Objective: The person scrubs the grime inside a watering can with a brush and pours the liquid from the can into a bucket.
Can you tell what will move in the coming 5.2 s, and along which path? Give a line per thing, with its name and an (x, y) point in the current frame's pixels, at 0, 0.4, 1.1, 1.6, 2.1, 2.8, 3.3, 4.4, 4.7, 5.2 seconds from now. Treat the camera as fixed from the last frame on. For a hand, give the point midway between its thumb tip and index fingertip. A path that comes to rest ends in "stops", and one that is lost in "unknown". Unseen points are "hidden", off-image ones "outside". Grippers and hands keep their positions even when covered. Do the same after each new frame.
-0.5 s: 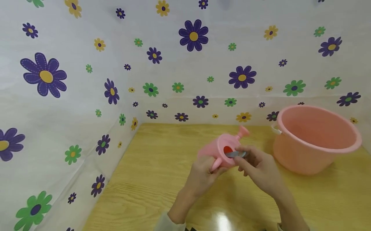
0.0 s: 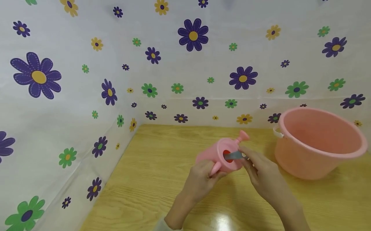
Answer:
pink watering can: (221, 155) (222, 156) (227, 159) (228, 158) (228, 156) (227, 155) (227, 157) (228, 162) (231, 163) (231, 164)
blue-gray brush: (234, 155) (236, 157) (248, 163) (243, 160) (238, 162) (241, 157) (240, 158) (237, 164) (236, 166) (238, 167)
left hand: (211, 173) (213, 173) (218, 178) (218, 176) (218, 176) (216, 175) (217, 176) (215, 179) (218, 181) (219, 181)
right hand: (231, 152) (231, 150) (230, 159) (231, 158) (232, 159) (239, 153) (240, 152) unknown

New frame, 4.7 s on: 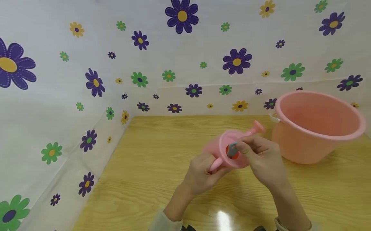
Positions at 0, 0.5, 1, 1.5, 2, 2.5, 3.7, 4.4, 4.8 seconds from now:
pink watering can: (227, 149) (228, 150) (225, 147) (223, 144) (220, 143) (220, 144) (219, 144) (216, 141) (216, 142)
left hand: (214, 168) (216, 168) (215, 166) (212, 164) (210, 163) (211, 163) (210, 163) (207, 161) (206, 161)
right hand: (231, 142) (230, 144) (230, 147) (225, 150) (227, 144) (224, 150) (226, 145) (227, 139) (229, 144)

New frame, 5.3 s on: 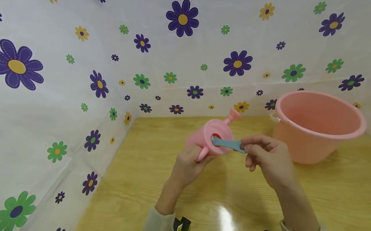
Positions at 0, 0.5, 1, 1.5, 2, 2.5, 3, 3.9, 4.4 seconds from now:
pink watering can: (211, 138) (217, 143) (218, 142) (220, 140) (221, 140) (217, 138) (215, 138) (223, 142) (219, 140)
blue-gray brush: (228, 144) (231, 147) (234, 143) (235, 143) (232, 145) (233, 141) (229, 145) (239, 142) (231, 143)
left hand: (201, 159) (209, 160) (210, 161) (213, 161) (213, 160) (210, 159) (208, 158) (216, 164) (213, 160)
right hand: (231, 143) (228, 142) (234, 140) (237, 141) (235, 142) (235, 141) (232, 136) (236, 134) (232, 133)

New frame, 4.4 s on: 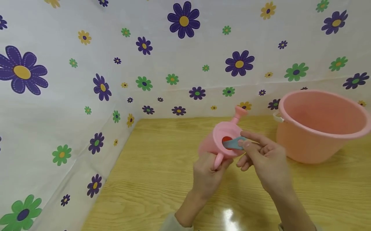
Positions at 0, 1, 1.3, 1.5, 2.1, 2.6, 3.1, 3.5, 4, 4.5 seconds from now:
pink watering can: (223, 141) (216, 140) (216, 140) (214, 141) (208, 139) (213, 136) (210, 135) (208, 135) stops
blue-gray brush: (235, 144) (224, 136) (225, 134) (225, 134) (224, 133) (223, 132) (219, 131) (218, 128) (213, 127) (202, 134)
left hand: (217, 161) (210, 158) (209, 158) (211, 160) (206, 156) (206, 154) stops
right hand: (236, 133) (214, 121) (212, 118) (208, 119) (200, 127) (214, 118) (209, 125) (209, 123) (208, 126) (204, 134)

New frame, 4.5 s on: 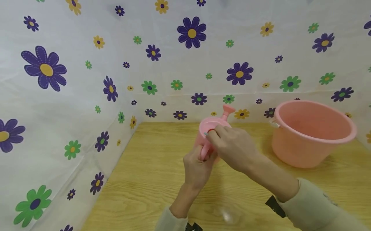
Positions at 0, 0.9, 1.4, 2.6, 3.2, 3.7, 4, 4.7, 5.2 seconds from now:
pink watering can: (209, 136) (208, 137) (209, 139) (208, 138) (217, 143) (221, 144) stops
blue-gray brush: (206, 134) hidden hidden (216, 130) (229, 139) (236, 139) (239, 141) stops
left hand: (205, 153) (206, 153) (206, 153) (207, 154) (214, 161) (216, 161) stops
right hand: (208, 134) (208, 125) (210, 126) (210, 131) (224, 135) (229, 135) (233, 136) (231, 137) (227, 140)

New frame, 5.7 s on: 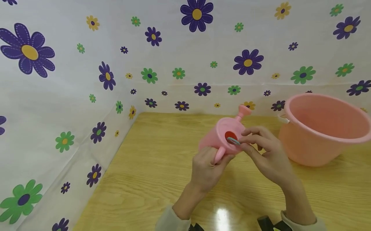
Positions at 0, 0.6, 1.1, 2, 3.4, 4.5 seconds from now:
pink watering can: (224, 137) (223, 138) (231, 141) (219, 134) stops
blue-gray brush: (234, 141) (233, 137) (243, 136) (234, 138) (230, 135) (234, 133)
right hand: (228, 144) (223, 137) (243, 127) (238, 132) (226, 136) (229, 135)

